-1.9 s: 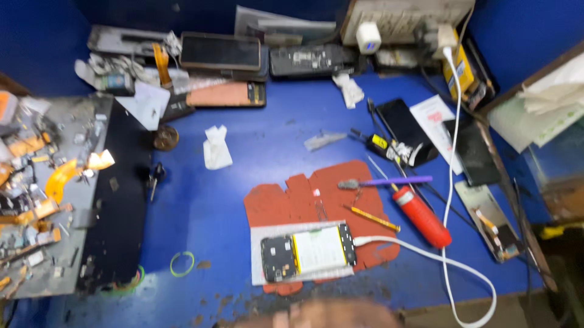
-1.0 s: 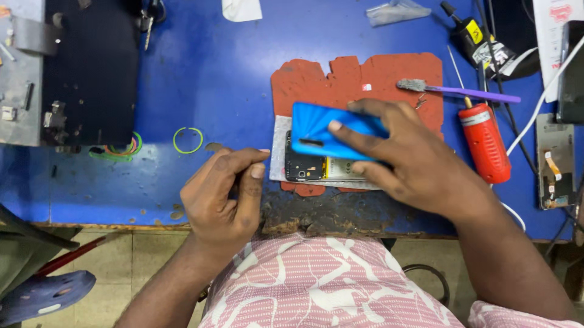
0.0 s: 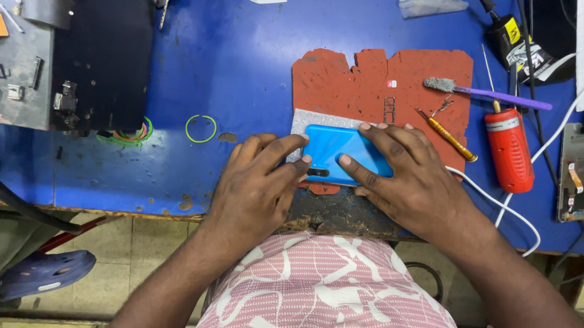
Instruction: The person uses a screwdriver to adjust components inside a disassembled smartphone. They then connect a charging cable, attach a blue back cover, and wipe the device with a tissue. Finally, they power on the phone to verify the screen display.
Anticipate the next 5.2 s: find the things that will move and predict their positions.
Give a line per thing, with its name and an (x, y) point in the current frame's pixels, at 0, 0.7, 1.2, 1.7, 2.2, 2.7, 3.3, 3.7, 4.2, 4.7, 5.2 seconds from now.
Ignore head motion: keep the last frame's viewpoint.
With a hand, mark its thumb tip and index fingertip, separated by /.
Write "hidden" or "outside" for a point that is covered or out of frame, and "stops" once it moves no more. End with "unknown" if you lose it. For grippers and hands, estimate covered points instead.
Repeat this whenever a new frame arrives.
black smartphone: (351, 159) (365, 155) (369, 144) (384, 151) (396, 170) (383, 168) (366, 175) (380, 175) (360, 154) (408, 193) (408, 171)
blue back cover: (349, 155) (364, 150) (370, 135) (365, 114) (374, 146) (364, 156) (345, 169) (362, 170) (349, 140) (383, 188) (382, 158)
white charging cable: (511, 196) (511, 196) (511, 196) (511, 196) (511, 196) (511, 196) (511, 196) (511, 196) (511, 196) (581, 234) (508, 219)
left hand: (298, 180)/(305, 163) (333, 149)/(351, 130) (348, 146)/(360, 114) (360, 141)/(367, 115) (368, 169)/(378, 142) (361, 173)/(367, 146) (350, 181)/(352, 163) (338, 176)/(339, 161) (319, 148)/(310, 132) (367, 209)/(376, 184) (375, 195)/(377, 175)
right hand: (357, 198)/(339, 162) (377, 164)/(387, 142) (392, 151)/(405, 136) (416, 144)/(415, 139) (416, 152)/(433, 129) (382, 171)/(400, 147) (371, 183)/(382, 164) (385, 184)/(402, 163) (397, 176)/(410, 141) (410, 208)/(418, 172) (527, 161)/(536, 142)

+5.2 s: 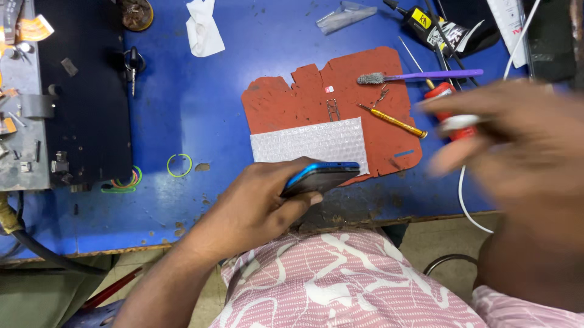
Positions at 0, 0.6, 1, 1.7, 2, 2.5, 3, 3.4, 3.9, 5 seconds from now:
black smartphone: (319, 179) (344, 174) (327, 180) (288, 182) (265, 171) (244, 162) (309, 180) (235, 171) (236, 169) (305, 155)
blue back cover: (318, 168) (342, 171) (329, 175) (291, 176) (266, 164) (237, 137) (315, 174) (232, 167) (233, 166) (281, 118)
white charging cable: (462, 196) (487, 238) (480, 241) (463, 236) (462, 232) (462, 229) (507, 246) (509, 234) (511, 239) (466, 184)
left hand: (316, 203)/(318, 183) (336, 183)/(340, 155) (326, 190)/(325, 160) (297, 177)/(285, 167) (254, 184)/(250, 162) (216, 160)/(216, 145) (293, 182)/(310, 164) (315, 181)/(320, 163) (321, 181)/(336, 133) (301, 160)/(288, 114)
right hand: (444, 140)/(447, 121) (374, 165)/(360, 151) (349, 175)/(354, 152) (332, 163)/(338, 164) (334, 160)/(339, 165) (340, 172)/(329, 154) (344, 190)/(342, 163) (360, 190)/(344, 164) (341, 187)/(344, 158) (345, 172)/(338, 154)

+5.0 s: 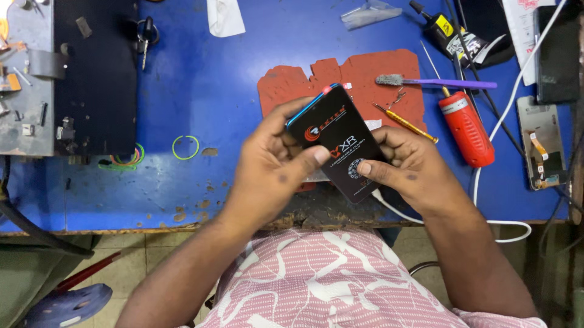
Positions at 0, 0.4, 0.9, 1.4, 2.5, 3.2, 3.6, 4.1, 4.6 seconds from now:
black smartphone: (338, 146) (330, 158) (339, 156) (359, 169) stops
blue back cover: (306, 108) (311, 113) (307, 121) hidden hidden hidden hidden hidden hidden
SIM tray: (353, 109) (353, 109) (353, 109) (353, 109) (383, 118) (355, 133) (349, 134) (352, 140) (338, 156)
red and white SIM card: (348, 86) (348, 86) (348, 86) (348, 86) (367, 115) (350, 130) (345, 134) (343, 140) (341, 145)
left hand: (326, 152)/(317, 103) (336, 155)/(316, 95) (306, 146)/(290, 93) (308, 118)/(311, 100) (362, 115)/(366, 106) (342, 130)/(344, 96) (343, 137)/(342, 95) (347, 141)/(352, 102) (334, 150)/(333, 147)
right hand: (361, 170)/(355, 151) (362, 174)/(350, 157) (361, 175)/(352, 149) (368, 139)/(370, 118) (390, 128)/(391, 102) (364, 141)/(359, 124) (360, 144)/(355, 128) (356, 148)/(358, 131) (353, 151)/(351, 140)

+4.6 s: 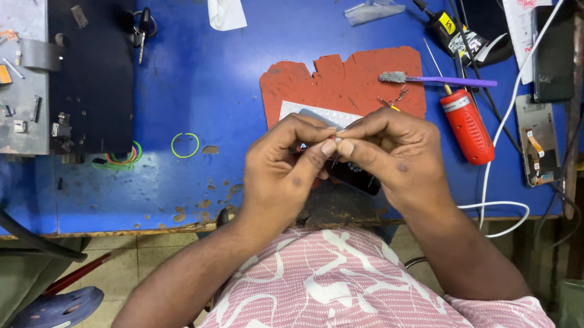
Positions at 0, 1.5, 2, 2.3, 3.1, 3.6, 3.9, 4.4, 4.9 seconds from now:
black smartphone: (351, 173) (343, 155) (340, 156) (337, 158) (334, 164) (331, 161) (348, 90) outside outside
blue back cover: hidden (324, 147) (327, 114) (321, 117) (318, 115) (306, 146) (328, 22) hidden hidden
SIM tray: (335, 150) (306, 142) (298, 147) (297, 151) (294, 161) hidden hidden hidden hidden
bubble wrap sheet: (328, 117) (328, 117) (328, 117) (328, 117) (328, 117) (328, 117) (328, 117) (328, 117) (339, 134)
left hand: (331, 144)/(330, 141) (305, 146)/(299, 152) (300, 148)/(298, 151) (295, 151)/(289, 131) (284, 157)/(294, 121) (298, 138)/(298, 112) (345, 106)/(331, 54) (334, 11)/outside (296, 115)/(308, 102)
right hand: (349, 145)/(347, 134) (358, 150)/(351, 116) (355, 157)/(356, 122) (354, 159)/(353, 127) (351, 159)/(347, 114) (341, 154)/(338, 104) (355, 91)/(371, 29) (360, 57)/outside (390, 51)/(418, 5)

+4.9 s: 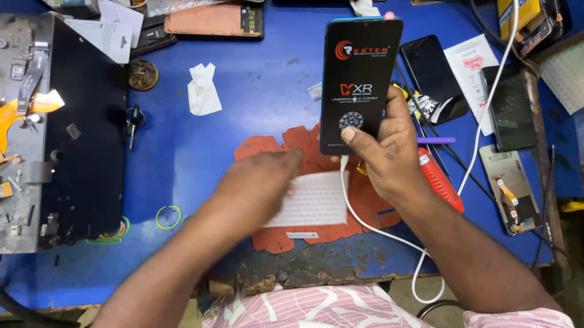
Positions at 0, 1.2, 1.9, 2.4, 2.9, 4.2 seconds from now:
black smartphone: (359, 88) (327, 112) (324, 114) (324, 111) (325, 113) (317, 126)
bubble wrap sheet: (312, 199) (300, 189) (302, 190) (297, 181) (295, 175) (291, 203)
small white strip: (302, 235) hidden hidden hidden (309, 220) hidden
left hand: (278, 182)/(288, 170) (292, 245)/(301, 234) (295, 241)/(306, 231) (290, 224)/(300, 215) (291, 222)/(298, 216) (209, 136)/(216, 126)
right hand: (345, 130)/(362, 94) (329, 150)/(338, 113) (328, 153)/(337, 113) (327, 149)/(336, 113) (327, 149)/(336, 113) (315, 163)/(323, 128)

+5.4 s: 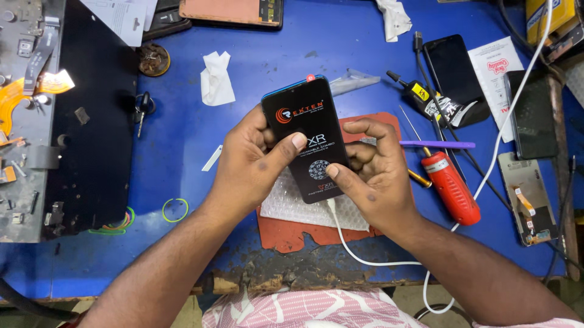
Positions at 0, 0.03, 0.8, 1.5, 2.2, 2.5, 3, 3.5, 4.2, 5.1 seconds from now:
left hand: (302, 137)/(301, 107) (302, 137)/(301, 107) (302, 140)/(300, 111) (302, 142)/(300, 115) (301, 141)/(299, 116) (300, 142)/(298, 115) (300, 142)/(297, 114) (301, 143)/(298, 116) (300, 143)/(298, 119) (294, 135)/(296, 114)

